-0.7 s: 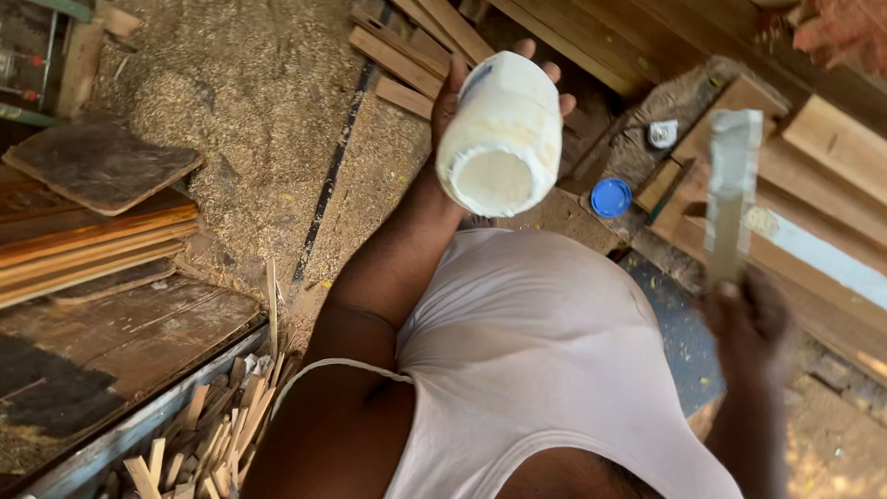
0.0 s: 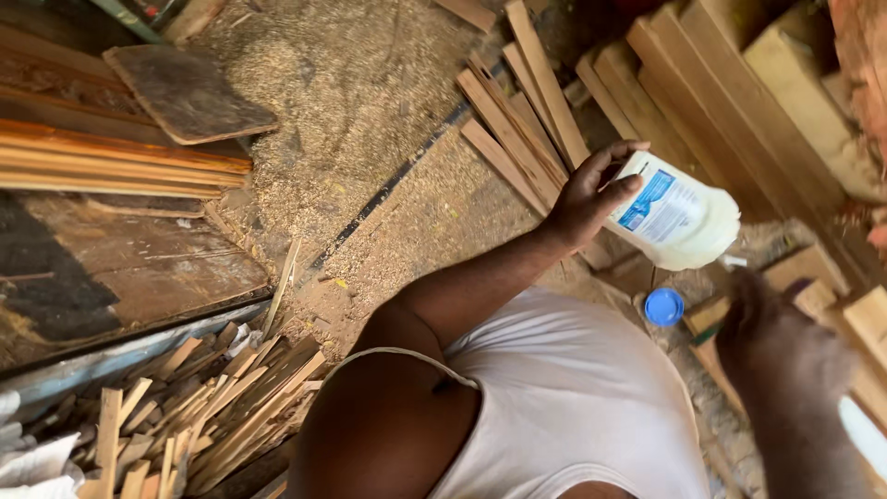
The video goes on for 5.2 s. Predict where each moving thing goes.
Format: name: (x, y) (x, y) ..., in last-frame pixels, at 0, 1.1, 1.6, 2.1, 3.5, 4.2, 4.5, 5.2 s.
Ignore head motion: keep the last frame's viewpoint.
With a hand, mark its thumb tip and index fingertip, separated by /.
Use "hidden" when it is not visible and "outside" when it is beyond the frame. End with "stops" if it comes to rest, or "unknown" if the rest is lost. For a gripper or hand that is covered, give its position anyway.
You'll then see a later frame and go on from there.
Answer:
white glue jar with blue label: (668, 211) (662, 231) (685, 244) (737, 217) (647, 190) (635, 191) (673, 220) (646, 185)
flat glue spreader stick: (723, 274) (698, 303) (686, 323) (704, 348) (728, 354) (756, 371) (788, 460) (782, 420)
left hand: (632, 178)/(641, 145) (664, 186)/(665, 172) (698, 216)/(727, 176) (722, 146)/(754, 159) (620, 146)/(654, 161) (610, 153)/(644, 165) (630, 164)/(665, 180) (602, 145)/(639, 154)
right hand: (739, 292)/(739, 286) (709, 325)/(716, 308) (697, 343)/(683, 323) (702, 428)/(684, 414) (688, 403)/(709, 393) (706, 418)/(729, 414) (699, 398)/(718, 390) (703, 405)/(721, 391)

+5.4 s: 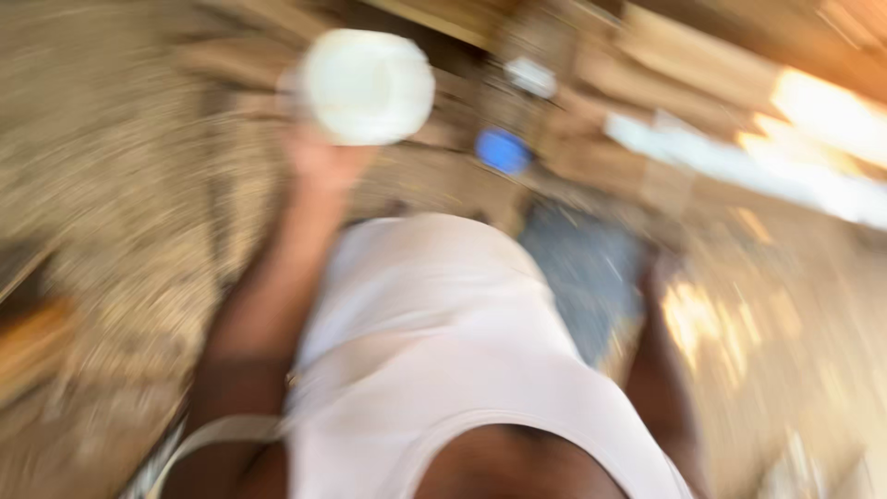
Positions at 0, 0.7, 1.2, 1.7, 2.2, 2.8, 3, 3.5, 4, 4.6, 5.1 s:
white glue jar with blue label: (360, 87) (389, 85) (418, 98) (446, 105) (468, 98) (409, 148) (445, 176) (517, 158) (518, 112) (503, 69) (457, 33)
flat glue spreader stick: (671, 180) (583, 160) (799, 297) (764, 155) (549, 130) (499, 237) (517, 265) (548, 239) (564, 178) (595, 239) (704, 245)
left hand: (297, 95)/(350, 61) (319, 63)/(384, 43) (356, 52)/(418, 38) (370, 43)/(435, 33) (397, 46)/(416, 23) (388, 133)/(419, 88) (436, 151)/(469, 117) (503, 122)/(511, 93) (488, 76)/(496, 40) outside outside
right hand: (622, 243)/(630, 220) (594, 241)/(595, 214) (746, 316)/(747, 302) (725, 245)/(725, 227) (582, 147)/(571, 119) (512, 252)/(493, 237) (530, 278)/(513, 257) (552, 256)/(559, 231) (580, 203)/(575, 181) (605, 292)/(590, 273) (666, 299)/(686, 285)

